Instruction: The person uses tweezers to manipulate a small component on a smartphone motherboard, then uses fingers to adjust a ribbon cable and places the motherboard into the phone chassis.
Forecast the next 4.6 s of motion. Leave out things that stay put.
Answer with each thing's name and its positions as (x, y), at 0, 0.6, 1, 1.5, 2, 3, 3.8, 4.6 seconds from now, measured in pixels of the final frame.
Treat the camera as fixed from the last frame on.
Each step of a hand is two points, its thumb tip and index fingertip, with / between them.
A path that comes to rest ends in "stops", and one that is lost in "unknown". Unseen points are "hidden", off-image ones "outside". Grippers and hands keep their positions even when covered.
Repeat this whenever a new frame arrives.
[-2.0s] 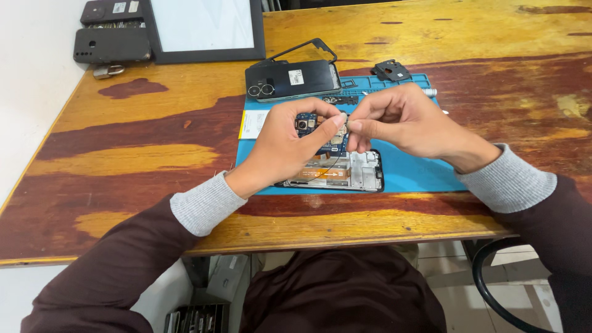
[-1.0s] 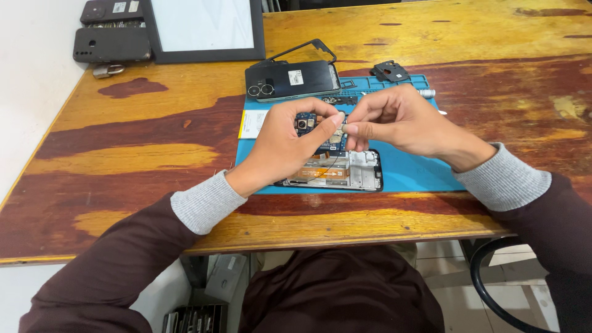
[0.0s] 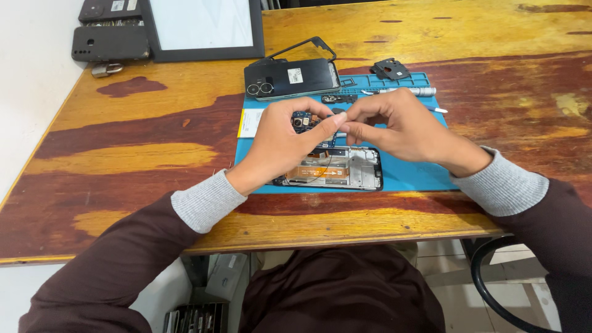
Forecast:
blue smartphone motherboard: (314, 127) (313, 126) (314, 127) (314, 127) (313, 126) (312, 120) (310, 110) (304, 111)
thin black antenna cable: (327, 166) (327, 164) (328, 164) (328, 165) (327, 164) (322, 158) (316, 150) (337, 186)
left hand: (338, 123)/(331, 125) (337, 118)/(335, 119) (335, 114)/(336, 118) (336, 119)/(335, 118) (335, 117)/(336, 118) (333, 111)/(333, 111) (332, 103)/(321, 82) (325, 100)/(321, 91)
right hand: (345, 129)/(341, 131) (348, 121)/(340, 126) (349, 119)/(342, 124) (350, 120)/(342, 126) (350, 120)/(341, 124) (347, 119)/(343, 120) (352, 117)/(350, 111) (373, 143)/(362, 143)

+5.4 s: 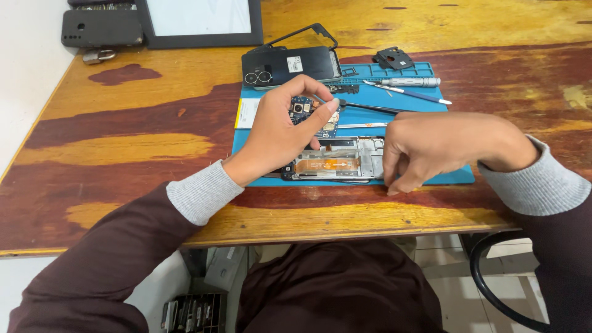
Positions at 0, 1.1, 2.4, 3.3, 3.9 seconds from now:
blue smartphone motherboard: (313, 114) (318, 118) (326, 134) (312, 116) (309, 105)
thin black antenna cable: (344, 181) (336, 150) (349, 165) (324, 145) (334, 148)
left hand: (335, 107)/(332, 103) (335, 110)/(337, 110) (351, 143)/(349, 133) (334, 119)/(333, 114) (328, 101)/(331, 92)
right hand: (392, 195)/(385, 184) (369, 121)/(361, 114) (370, 131)/(359, 124) (355, 109)/(350, 103) (353, 112)/(347, 106)

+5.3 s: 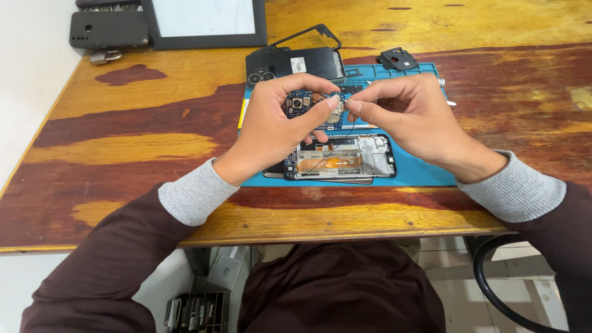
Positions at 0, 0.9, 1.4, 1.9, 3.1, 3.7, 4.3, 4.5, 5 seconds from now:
thin black antenna cable: (337, 146) (341, 146) (344, 147) (347, 153) (338, 147) (341, 148) (342, 149) (343, 150) (341, 146)
left hand: (334, 103)/(337, 95) (337, 107)/(342, 99) (339, 109)/(343, 102) (341, 114)/(342, 111) (336, 109)/(343, 103) (336, 108)/(341, 100) (337, 110)/(343, 104) stops
right hand: (356, 107)/(347, 105) (356, 109)/(347, 108) (356, 109)/(347, 112) (356, 118)/(351, 122) (357, 109)/(347, 109) (355, 111)/(347, 111) (356, 114)/(347, 114) (356, 115)/(347, 116) (357, 108)/(348, 107)

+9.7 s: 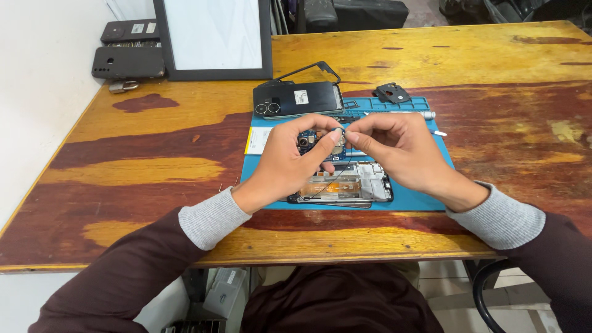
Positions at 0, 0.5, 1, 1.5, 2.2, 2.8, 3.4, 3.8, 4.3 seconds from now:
thin black antenna cable: (340, 173) (342, 174) (342, 173) (330, 172) (328, 170) (330, 173) (333, 174) stops
left hand: (337, 138)/(343, 132) (340, 139)/(345, 134) (340, 141)/(343, 132) (334, 129)/(339, 121) (331, 128)/(336, 119) (333, 127)/(338, 118) (337, 132)/(338, 124) (338, 132)/(339, 124) (339, 135)/(341, 129)

